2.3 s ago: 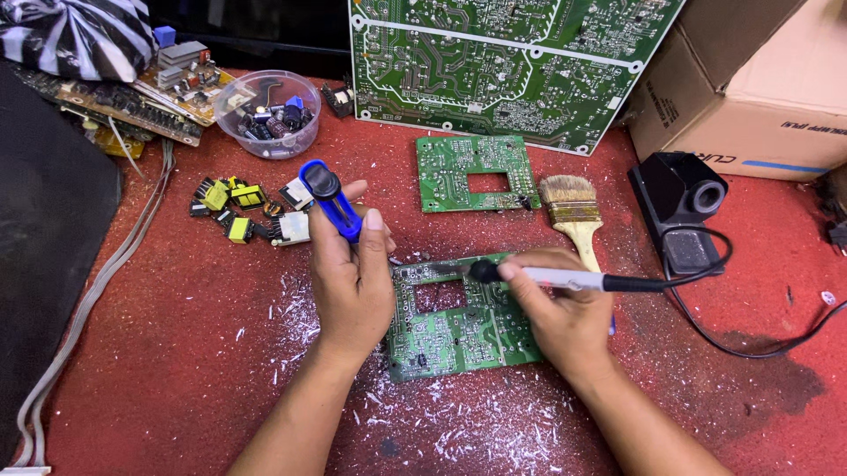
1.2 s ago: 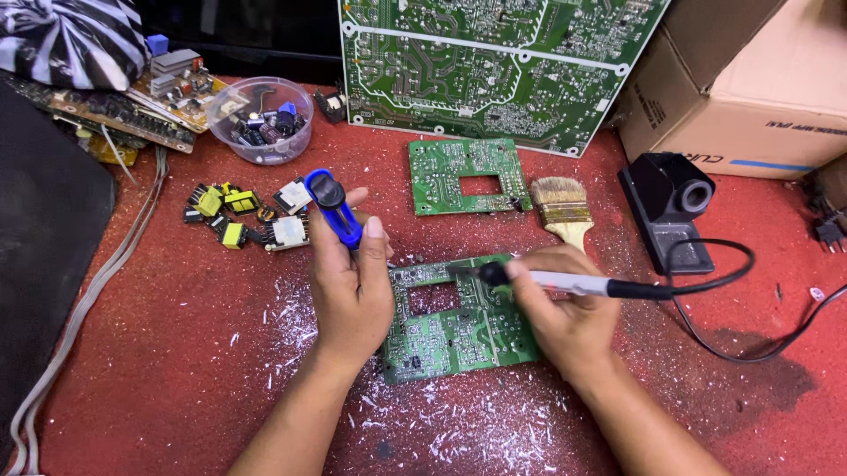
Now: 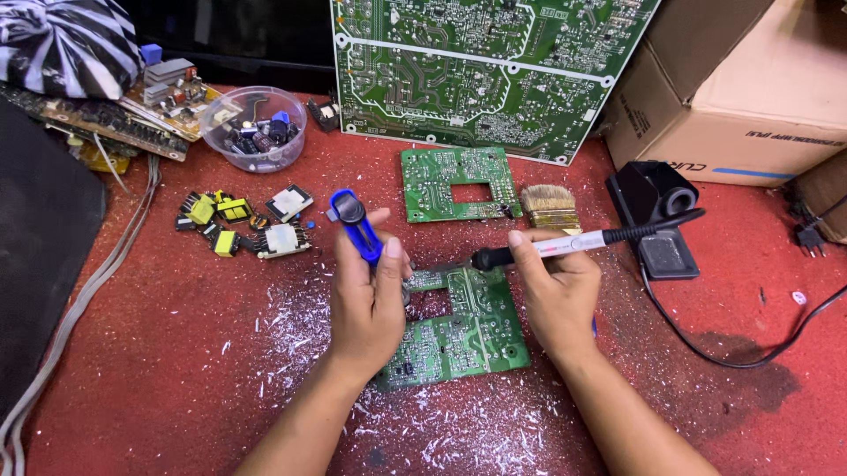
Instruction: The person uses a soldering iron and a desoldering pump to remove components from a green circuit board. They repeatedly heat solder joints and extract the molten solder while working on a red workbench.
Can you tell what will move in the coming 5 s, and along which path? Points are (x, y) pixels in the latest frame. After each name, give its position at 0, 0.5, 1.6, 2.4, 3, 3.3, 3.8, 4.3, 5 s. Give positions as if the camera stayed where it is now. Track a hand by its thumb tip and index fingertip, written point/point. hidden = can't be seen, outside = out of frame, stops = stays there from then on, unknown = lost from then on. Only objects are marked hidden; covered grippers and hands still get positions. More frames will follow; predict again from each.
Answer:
blue desoldering pump: (372, 250) (375, 252) (352, 247) (361, 250) (362, 252) (364, 252) (361, 251) (366, 252) (370, 251)
soldering iron: (551, 247) (558, 243) (555, 258) (559, 254) (545, 263) (536, 265) (545, 258) (555, 237) (548, 235)
left hand: (389, 247)/(386, 217) (390, 246)/(388, 216) (368, 238)/(361, 204) (375, 241)/(370, 210) (381, 246)/(373, 214) (384, 246)/(376, 214) (381, 243)/(373, 212) (382, 244)/(376, 208) (385, 244)/(381, 211)
right hand: (517, 236)/(516, 240) (522, 231)/(520, 234) (516, 248)/(517, 251) (520, 245)/(522, 251) (502, 255)/(507, 255) (491, 259)/(496, 259) (503, 251)/(507, 253) (520, 229)/(520, 234) (510, 227)/(510, 234)

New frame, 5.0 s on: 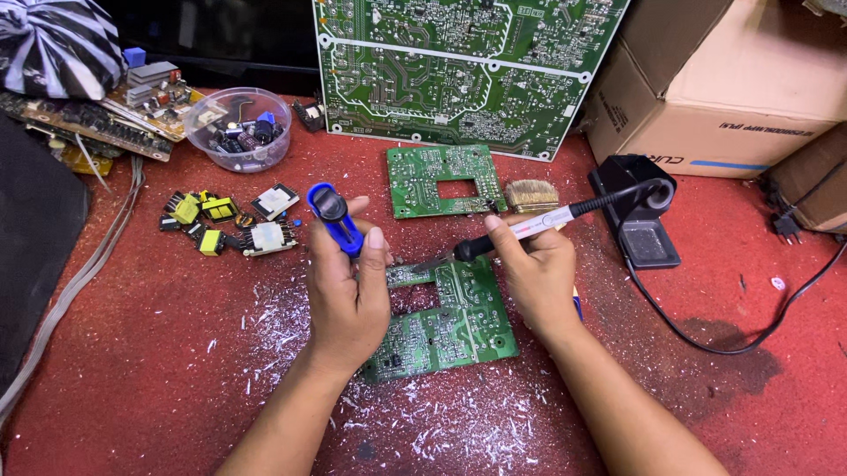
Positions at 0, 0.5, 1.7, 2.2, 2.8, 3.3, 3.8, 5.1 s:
blue desoldering pump: (353, 243) (352, 245) (354, 243) (353, 243) (354, 244) (351, 244) (351, 244) (397, 279)
soldering iron: (531, 227) (535, 224) (555, 231) (579, 220) (574, 218) (570, 218) (568, 220) (589, 214)
left hand: (368, 236)/(363, 204) (369, 237)/(363, 204) (368, 238)/(363, 203) (369, 236)/(364, 204) (369, 235)/(365, 205) (367, 235)/(363, 203) (369, 235)/(362, 204) (417, 279)/(410, 244)
right hand: (494, 221)/(494, 228) (499, 217)/(499, 226) (515, 221)/(517, 228) (545, 207)/(540, 218) (544, 207)/(537, 221) (535, 209)/(532, 225) (535, 211)/(532, 229) (561, 205)/(557, 226)

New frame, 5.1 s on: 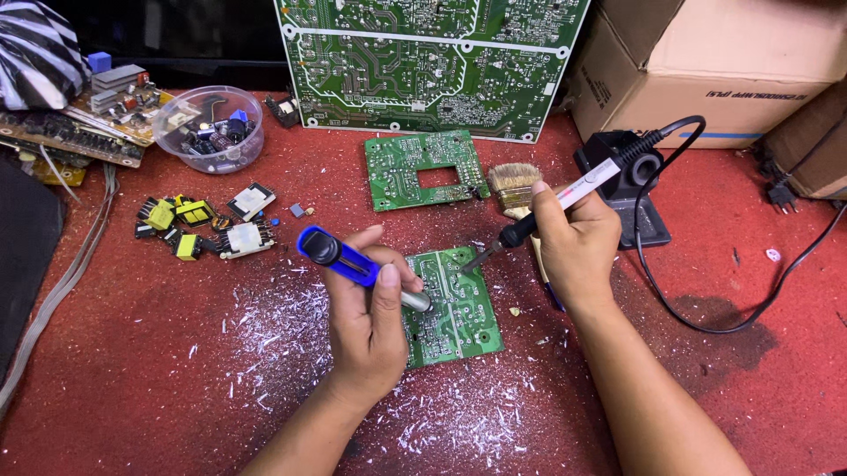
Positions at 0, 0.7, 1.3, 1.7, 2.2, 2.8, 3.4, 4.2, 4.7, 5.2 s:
blue desoldering pump: (368, 274) (373, 277) (374, 278) (371, 277) (360, 259) (338, 248) (334, 264) (360, 264) (371, 269) (370, 270)
soldering iron: (570, 194) (570, 196) (571, 197) (560, 212) (553, 227) (587, 230) (556, 230) (562, 229) stops
green circuit board with rectangular cutout: (422, 311) (422, 311) (422, 311) (424, 314) (424, 332) (405, 316) (411, 314) (408, 328) stops
left hand: (388, 273)/(380, 237) (395, 276)/(386, 240) (395, 277)/(386, 241) (394, 275)/(386, 239) (379, 255)/(372, 216) (357, 243)/(343, 201) (356, 257)/(342, 222) (381, 260)/(371, 224) (392, 264)/(382, 226) (390, 264)/(381, 229)
right hand: (541, 186)/(538, 209) (540, 190)/(536, 204) (540, 190)/(537, 207) (519, 207)/(526, 218) (513, 219)/(517, 232) (548, 214)/(548, 226) (519, 215)/(521, 225) (522, 221)/(525, 239) stops

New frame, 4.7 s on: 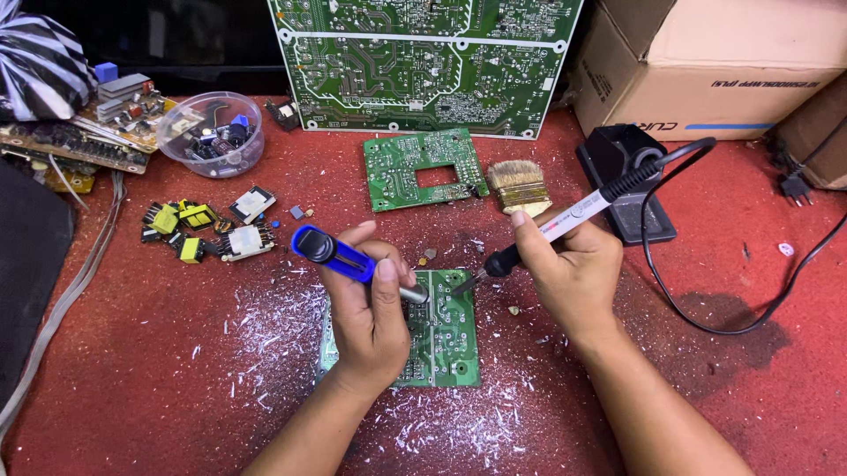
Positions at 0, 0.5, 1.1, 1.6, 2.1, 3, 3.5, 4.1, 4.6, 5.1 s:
soldering iron: (559, 225) (560, 225) (562, 224) (559, 227) (543, 240) (540, 246) (539, 244) (537, 243) (540, 235) (540, 242)
left hand: (384, 265)/(374, 227) (382, 265)/(373, 230) (382, 266)/(372, 229) (382, 266)/(372, 230) (381, 266)/(370, 229) (366, 262)/(346, 221) (378, 261)/(355, 219) (390, 264)/(365, 227) (397, 268)/(372, 228) (397, 268)/(374, 227)
right hand: (520, 216)/(520, 238) (523, 217)/(523, 237) (526, 216)/(526, 234) (522, 219)/(520, 238) (504, 232)/(510, 254) (492, 238)/(502, 256) (495, 237)/(506, 256) (491, 239)/(512, 263) (498, 229)/(517, 259) (491, 238)/(508, 264)

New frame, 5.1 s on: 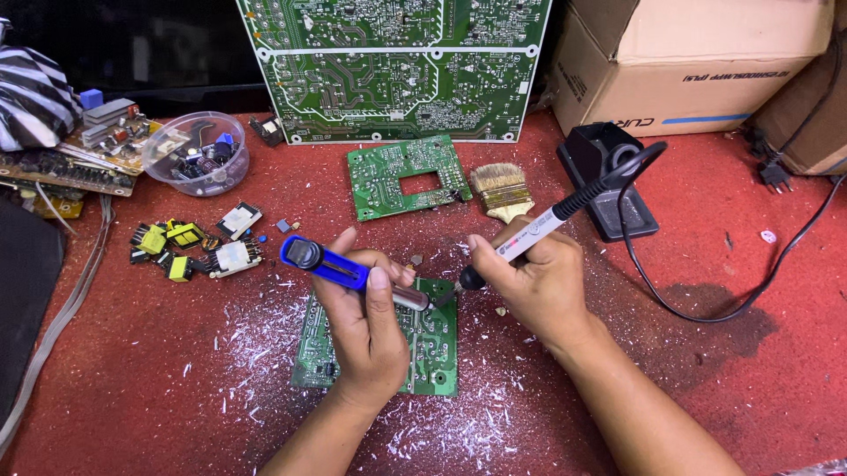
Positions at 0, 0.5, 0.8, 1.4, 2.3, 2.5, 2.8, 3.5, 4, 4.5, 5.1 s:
blue desoldering pump: (357, 276) (372, 277) (405, 278) (205, 283) (334, 278) (334, 279) (335, 280) (336, 280) (338, 281) stops
soldering iron: (519, 243) (527, 229) (551, 229) (549, 228) (528, 230) (528, 229) (528, 229) (530, 228) (531, 228) (530, 227) (520, 241)
left hand: (377, 276)/(353, 237) (394, 278)/(376, 238) (421, 278)/(416, 247) (133, 262)/(198, 234) (315, 274)/(341, 248) (316, 276)/(343, 250) (316, 277)/(342, 250) (318, 279)/(345, 251) (320, 279)/(347, 253) (319, 280)/(346, 253) (328, 282)/(352, 254)
right hand: (471, 242)/(490, 266) (485, 231)/(490, 244) (508, 218)/(521, 248) (501, 220)/(513, 255) (489, 227)/(492, 244) (488, 228)/(494, 247) (489, 226)/(495, 249) (488, 228)/(497, 253) (491, 225)/(497, 245) (489, 227)/(496, 249) (474, 247)/(484, 264)

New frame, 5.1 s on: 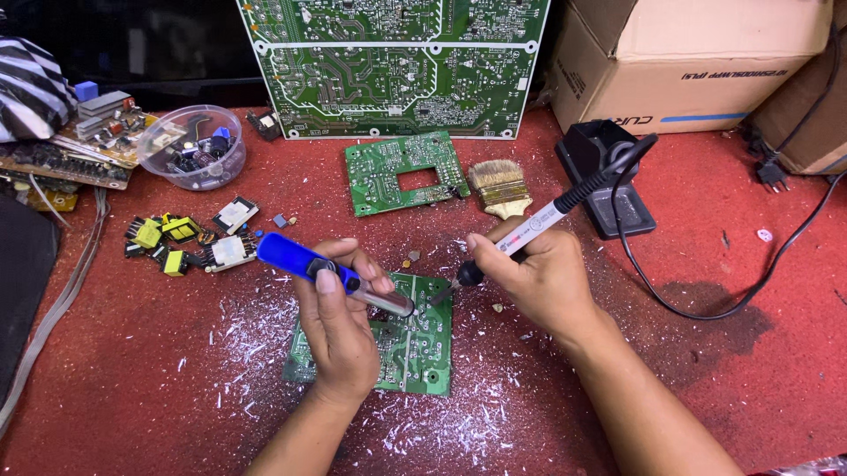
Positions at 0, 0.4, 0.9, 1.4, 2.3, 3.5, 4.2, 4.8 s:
blue desoldering pump: (341, 276) (336, 274) (344, 273) (395, 284) (168, 272) (326, 280) (362, 294) (362, 293)
soldering iron: (517, 238) (509, 254) (499, 275) (574, 212) (528, 253) (569, 236) (600, 383) (602, 386)
green circuit board with rectangular cutout: (376, 331) (376, 331) (376, 331) (376, 331) (376, 331) (398, 337) (393, 342) (393, 342)
left hand: (325, 277)/(349, 249) (342, 275)/(342, 243) (356, 276)/(348, 242) (420, 288)/(420, 257) (146, 260)/(125, 239) (328, 279)/(340, 245) (368, 300)/(396, 276) (370, 299)/(399, 277)
right hand: (472, 244)/(482, 261) (462, 263)/(469, 264) (450, 279)/(455, 280) (524, 203)/(519, 222) (472, 245)/(493, 217) (524, 227)/(529, 239) (556, 357)/(562, 368) (556, 359)/(564, 370)

